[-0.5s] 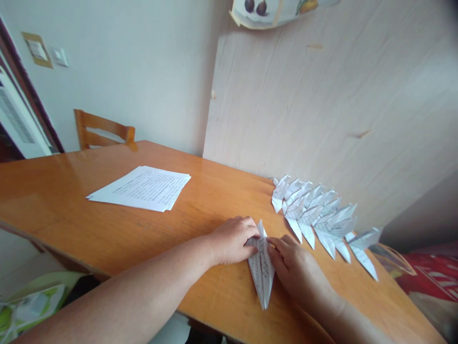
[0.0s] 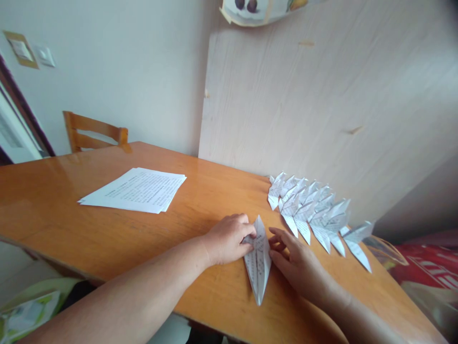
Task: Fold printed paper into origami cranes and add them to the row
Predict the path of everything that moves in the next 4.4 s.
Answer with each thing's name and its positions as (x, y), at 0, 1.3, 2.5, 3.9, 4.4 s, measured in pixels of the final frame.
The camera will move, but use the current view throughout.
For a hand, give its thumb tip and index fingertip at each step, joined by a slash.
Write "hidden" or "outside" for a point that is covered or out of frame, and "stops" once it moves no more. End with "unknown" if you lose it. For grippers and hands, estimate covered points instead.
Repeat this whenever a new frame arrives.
partly folded printed paper crane: (258, 259) (244, 264) (250, 274) (250, 273) (251, 277)
left hand: (251, 247)/(256, 241) (254, 236)/(251, 235) (251, 231)/(250, 230) stops
right hand: (275, 252)/(268, 233) (268, 239)/(261, 222) (258, 237)/(262, 243) (256, 236)/(263, 246) (256, 238)/(263, 247)

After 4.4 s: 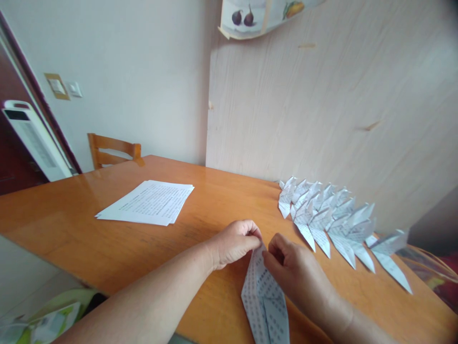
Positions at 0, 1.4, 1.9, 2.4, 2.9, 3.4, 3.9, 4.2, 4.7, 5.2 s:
partly folded printed paper crane: (264, 296) (258, 297) (260, 273) (266, 272) (265, 274) (264, 263) (271, 266) (277, 261) (278, 261) (260, 248)
left hand: (260, 246)/(261, 242) (264, 243)/(265, 236) (275, 244)/(261, 250) (264, 276)/(266, 258) (259, 273)/(275, 269) (259, 257)/(259, 263) (268, 267)/(283, 258) (269, 268)/(287, 261) (269, 269)/(288, 265) (259, 262)/(282, 261)
right hand: (267, 250)/(276, 261) (264, 251)/(268, 264) (280, 239)/(282, 249) (283, 241)/(281, 240) (284, 243)/(278, 246) (284, 251)/(285, 257) (283, 251)/(286, 259) (292, 249)/(294, 258) (300, 260)/(296, 261) (296, 262)/(291, 267)

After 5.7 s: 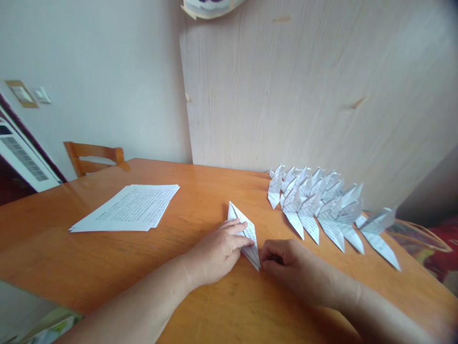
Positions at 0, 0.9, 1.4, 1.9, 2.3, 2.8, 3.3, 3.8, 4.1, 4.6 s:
partly folded printed paper crane: (245, 235) (249, 251) stops
left hand: (239, 247)/(257, 247) (246, 269)/(254, 226) (246, 264)/(251, 218) (231, 235)/(242, 229) (240, 243)/(246, 239) (244, 254)/(246, 241) (243, 256)/(252, 242) stops
right hand: (271, 263)/(270, 272) (261, 241)/(254, 235) (261, 250)/(248, 244) (262, 252)/(246, 245) (262, 259)/(246, 248) (259, 263)/(244, 245) (263, 251)/(256, 240) (273, 240)/(266, 244) (267, 252)/(261, 259) (263, 261)/(258, 265)

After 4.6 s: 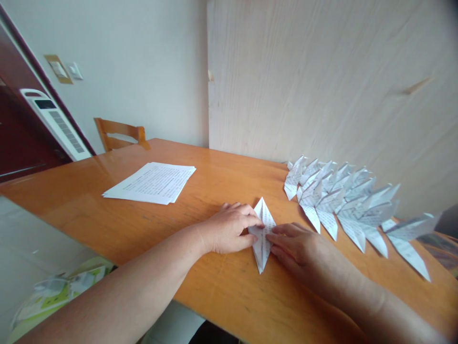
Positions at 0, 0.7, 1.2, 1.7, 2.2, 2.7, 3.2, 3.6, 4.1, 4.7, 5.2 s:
left hand: (256, 239)/(266, 230) (253, 231)/(265, 227) (248, 219)/(262, 217) (252, 219)/(262, 216) (250, 222)/(262, 218) (253, 232)/(263, 223) (256, 233)/(269, 231) (259, 241)/(269, 231) (260, 250)/(270, 231) (260, 262)/(269, 231) (261, 264)/(270, 231)
right hand: (274, 247)/(268, 250) (274, 249)/(268, 250) (276, 252)/(256, 242) (281, 252)/(256, 245) (281, 253)/(255, 244) (284, 254)/(254, 240) (281, 255)/(255, 241) (275, 255)/(266, 254) (274, 256)/(263, 253) (274, 259)/(263, 259) (283, 262)/(275, 272)

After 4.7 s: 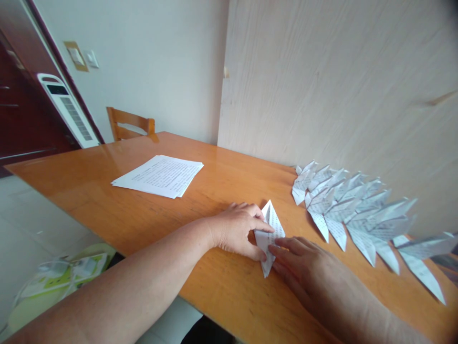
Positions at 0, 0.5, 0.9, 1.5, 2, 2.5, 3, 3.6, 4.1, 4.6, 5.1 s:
right hand: (280, 263)/(268, 262) (290, 267)/(281, 276) (284, 283)/(275, 297) (282, 279)/(273, 293) (280, 283)/(273, 298) (282, 295)/(275, 299) unknown

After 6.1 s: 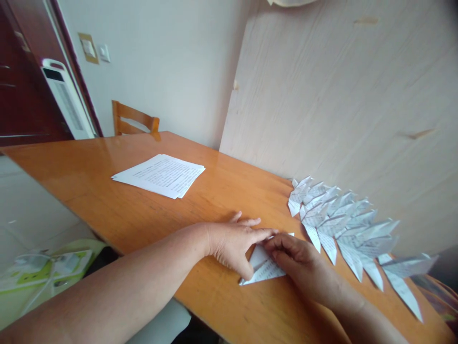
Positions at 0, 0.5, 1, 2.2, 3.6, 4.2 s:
left hand: (252, 283)/(276, 234) (254, 280)/(265, 247) (246, 284)/(253, 266) (244, 286)/(252, 262) stops
right hand: (276, 253)/(268, 256) (265, 270)/(263, 270) (262, 273)/(258, 274) (262, 273)/(256, 278) (259, 279)/(258, 270) (259, 278)/(259, 269)

